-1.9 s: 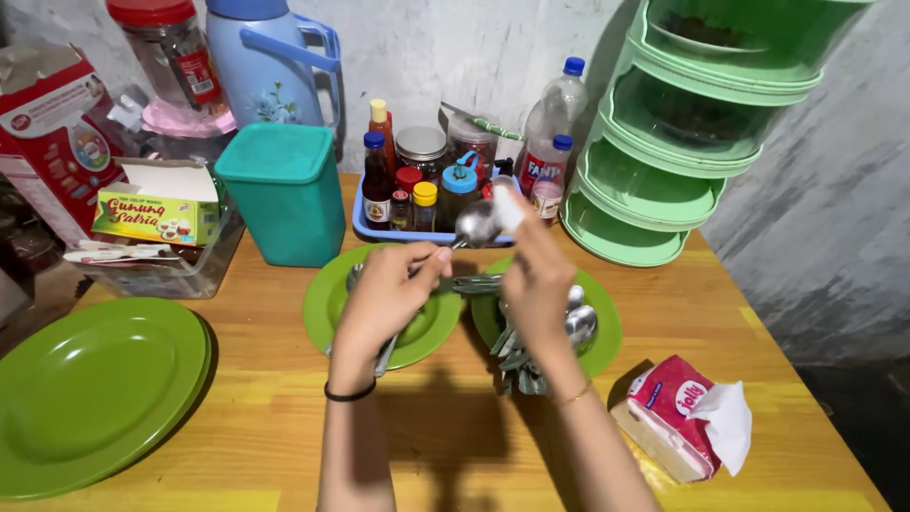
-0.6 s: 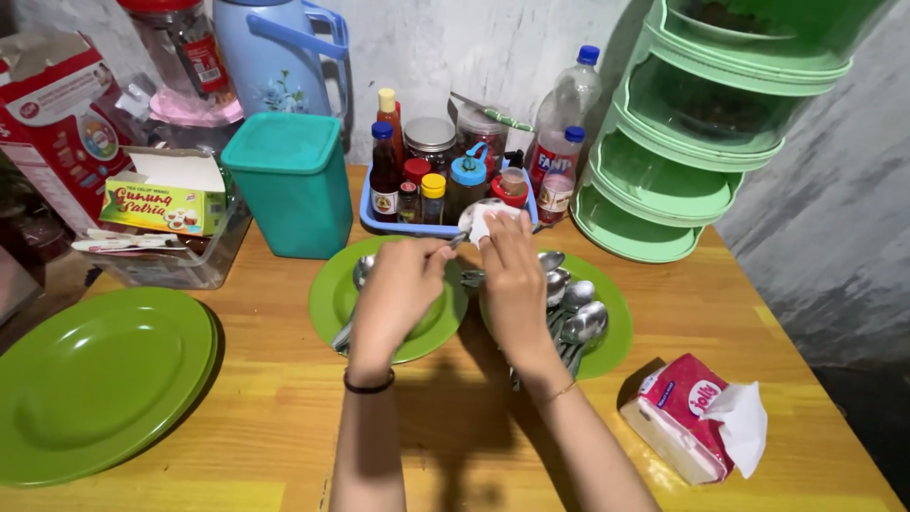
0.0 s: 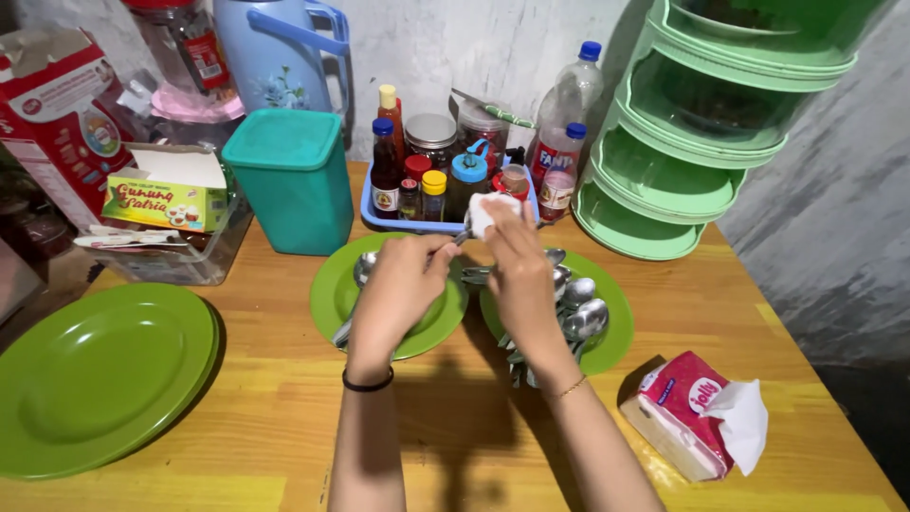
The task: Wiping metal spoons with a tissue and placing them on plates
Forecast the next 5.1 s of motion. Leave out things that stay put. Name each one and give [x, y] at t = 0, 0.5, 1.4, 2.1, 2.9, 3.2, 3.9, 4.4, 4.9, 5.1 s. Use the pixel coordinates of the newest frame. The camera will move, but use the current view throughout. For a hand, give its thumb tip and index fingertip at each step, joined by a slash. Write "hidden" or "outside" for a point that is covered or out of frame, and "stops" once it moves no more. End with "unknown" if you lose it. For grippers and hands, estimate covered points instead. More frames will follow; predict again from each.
crumpled white tissue: [491, 212] [665, 184] [732, 190] [736, 209] [641, 238] [590, 226] [584, 222] [547, 205] [565, 198] [557, 200]
metal spoon: [458, 240] [348, 274] [345, 296] [365, 304] stops
metal spoon: hidden hidden hidden hidden [505, 225] [521, 220] [531, 225] [511, 240] [538, 239] [520, 242]
left hand: [451, 250]/[462, 249] [356, 280]/[363, 285] [360, 291]/[333, 304] [518, 314]/[513, 313] [494, 239]/[502, 227] [508, 234]/[524, 228] [520, 245]/[539, 246] [506, 244]/[517, 244] [534, 243]/[551, 239] [514, 250]/[524, 245]
right hand: [499, 255]/[473, 227] [664, 213]/[672, 177] [731, 218]/[746, 183] [757, 227]/[759, 212] [632, 239]/[648, 244] [593, 235]/[594, 215] [613, 260]/[577, 190] [550, 214]/[547, 213] [566, 201]/[556, 207] [564, 199]/[556, 199]

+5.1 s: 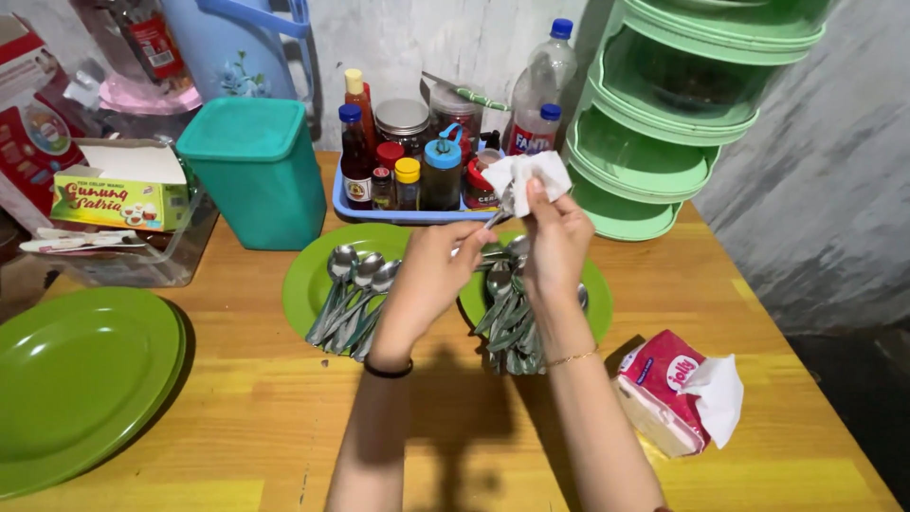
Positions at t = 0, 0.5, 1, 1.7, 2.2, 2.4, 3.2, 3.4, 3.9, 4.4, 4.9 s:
crumpled white tissue: [526, 179] [516, 178] [516, 187] [484, 187] [491, 187] [490, 191] [521, 178] [601, 156] [494, 181] [524, 184] [528, 187]
metal spoon: [491, 223] [496, 218] [471, 229] [463, 221] [450, 221] [460, 218] [466, 223] [433, 206] [435, 190] [449, 194] [476, 202]
left hand: [484, 232]/[495, 226] [493, 227]/[508, 216] [463, 236]/[479, 234] [464, 221]/[480, 218] [440, 234]/[458, 232] [452, 227]/[468, 223] [458, 233]/[471, 247] [423, 225]/[438, 233] [422, 206]/[432, 200] [437, 207]/[445, 203] [467, 214]/[476, 209]
right hand: [533, 177]/[525, 178] [519, 180]/[511, 185] [521, 189]/[515, 188] [483, 194]/[481, 190] [492, 195]/[495, 182] [496, 196]/[499, 188] [522, 186]/[531, 172] [608, 160]/[610, 151] [525, 190]/[503, 180] [547, 185]/[511, 164] [550, 190]/[503, 158]

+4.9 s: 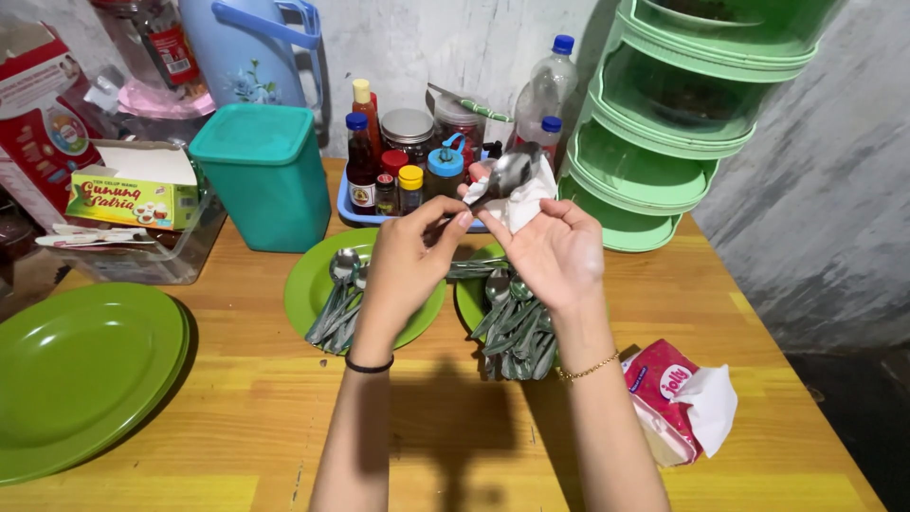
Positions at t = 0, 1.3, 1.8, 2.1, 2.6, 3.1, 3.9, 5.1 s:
crumpled white tissue: [523, 195] [514, 180] [530, 172] [518, 181] [539, 184] [519, 189] [505, 195] [528, 199]
metal spoon: [473, 208] [488, 211] [481, 221] [485, 215] [481, 228] [495, 219] [471, 188] [534, 206]
left hand: [465, 219]/[474, 215] [478, 223]/[486, 213] [468, 225]/[476, 210] [472, 227]/[481, 212] [471, 236]/[483, 221] [491, 236]/[498, 219] [455, 208]/[471, 209] [488, 255]/[492, 282]
right hand: [544, 198]/[500, 167] [524, 189]/[550, 177] [528, 177]/[544, 195] [536, 192]/[524, 187] [542, 187]/[537, 196] [525, 197]/[521, 197] [529, 207]/[509, 189] [536, 199]/[532, 202]

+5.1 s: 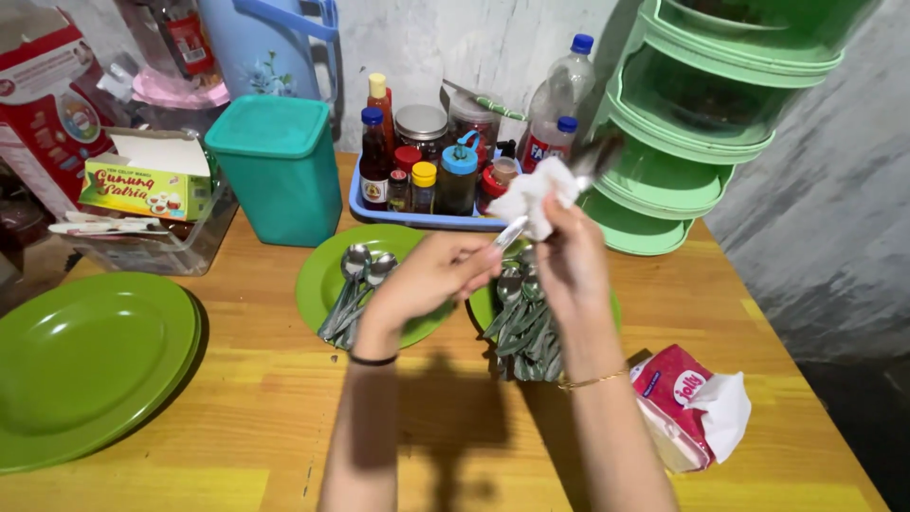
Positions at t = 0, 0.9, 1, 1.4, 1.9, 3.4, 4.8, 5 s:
crumpled white tissue: [539, 196] [508, 214] [502, 236] [462, 262] [471, 274] [534, 207] [519, 204] [541, 196]
metal spoon: [545, 203] [528, 182] [509, 189] [460, 202] [450, 203] [481, 244] [487, 226] [482, 232]
left hand: [497, 251]/[501, 278] [475, 211]/[484, 258] [455, 191]/[467, 220] [473, 206]/[486, 198] [454, 202]/[471, 200] [471, 248]/[477, 270] [481, 233]/[490, 250] [473, 240]/[483, 257]
right hand: [547, 196]/[543, 199] [519, 209]/[509, 212] [508, 227]/[500, 228] [465, 255]/[453, 260] [468, 265]/[456, 266] [523, 214]/[527, 213] [510, 205]/[516, 208] [526, 206]/[531, 202]

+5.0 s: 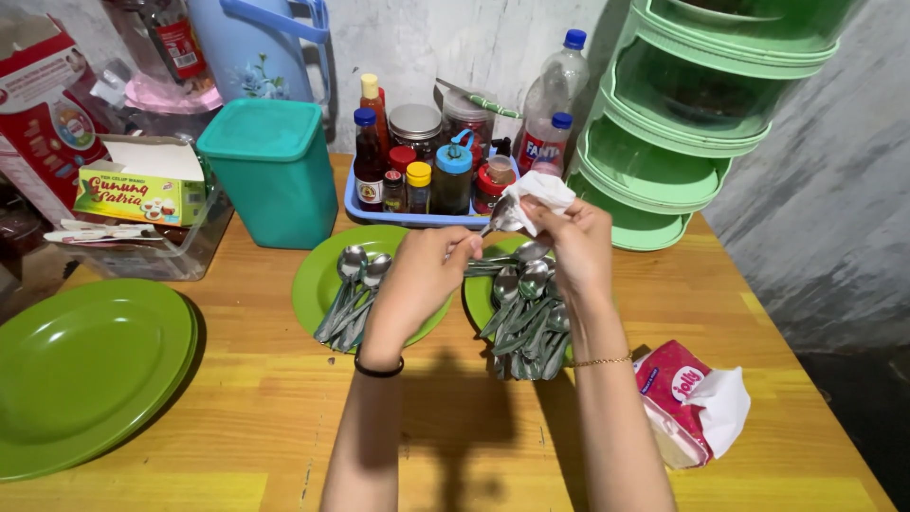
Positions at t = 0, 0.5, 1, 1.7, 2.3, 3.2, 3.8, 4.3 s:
crumpled white tissue: [542, 196] [653, 180] [732, 179] [738, 190] [758, 197] [525, 173] [534, 183] [524, 187]
metal spoon: [482, 233] [352, 258] [336, 284] [331, 288] [331, 288] hidden hidden hidden
metal spoon: hidden hidden hidden hidden hidden [459, 189] [500, 224] [490, 222]
left hand: [474, 241]/[484, 258] [357, 264]/[361, 268] [342, 278]/[340, 293] [500, 290]/[501, 296] [502, 311]/[497, 307] [454, 205]/[468, 192] [499, 238]/[510, 234] [490, 232]/[502, 219]
right hand: [527, 207]/[532, 202] [649, 181]/[652, 195] [726, 186]/[723, 175] [742, 204]/[731, 184] [768, 212]/[746, 202] [539, 193]/[538, 178] [538, 196]/[541, 190] [527, 205]/[531, 192]

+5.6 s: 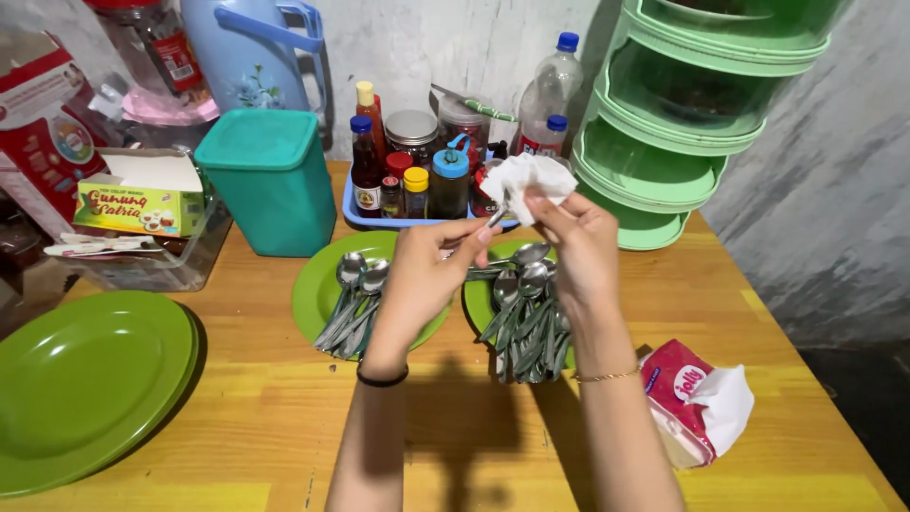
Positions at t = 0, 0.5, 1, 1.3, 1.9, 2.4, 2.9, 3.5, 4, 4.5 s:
crumpled white tissue: [529, 185] [527, 186] [519, 186] [555, 178] [531, 185] [560, 175] [522, 183] [561, 178] [524, 190] [510, 194]
metal spoon: [492, 222] [505, 225] [496, 222] [520, 228] [504, 229] [515, 228] [504, 228] [505, 239] [494, 230] [487, 230]
left hand: [486, 235]/[498, 221] [499, 230]/[511, 215] [494, 231]/[503, 216] [513, 243]/[526, 227] [493, 239]/[504, 225] [506, 241]/[518, 226] [506, 229]/[516, 213] [494, 251]/[502, 237] [481, 245]/[495, 229] [482, 240]/[490, 223]
right hand: [530, 202]/[535, 187] [534, 196]/[529, 197] [519, 195]/[517, 197] [551, 182]/[552, 191] [536, 198]/[526, 206] [566, 196]/[560, 185] [528, 194]/[518, 207] [572, 192]/[566, 173] [527, 197]/[528, 186] [510, 204]/[510, 200]

